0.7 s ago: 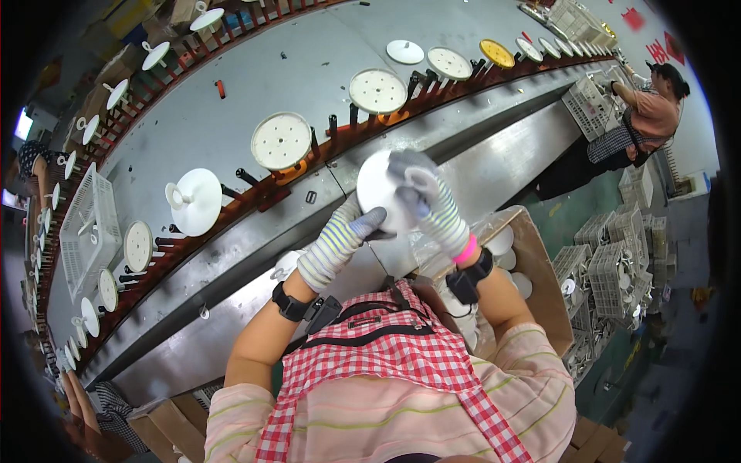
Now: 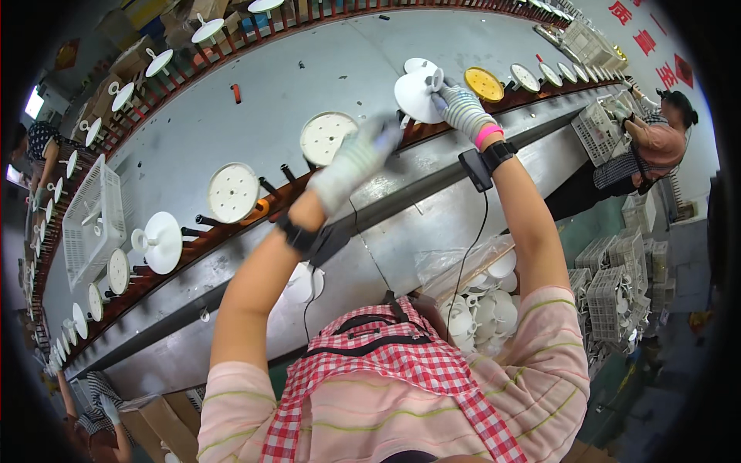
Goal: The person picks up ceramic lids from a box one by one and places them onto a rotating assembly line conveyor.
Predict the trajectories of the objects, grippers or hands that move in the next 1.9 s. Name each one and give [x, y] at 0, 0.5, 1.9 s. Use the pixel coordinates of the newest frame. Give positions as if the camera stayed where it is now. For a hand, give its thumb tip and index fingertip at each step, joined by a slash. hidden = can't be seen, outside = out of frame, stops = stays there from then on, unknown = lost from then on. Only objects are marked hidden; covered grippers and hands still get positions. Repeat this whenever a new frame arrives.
white ceramic lid with ring handle: [418, 96] [370, 127] [233, 169]
left hand: [398, 129]/[391, 116] [363, 101]/[349, 87] [246, 214]/[228, 195]
right hand: [433, 91]/[433, 78] [360, 91]/[367, 93] [523, 215]/[517, 219]

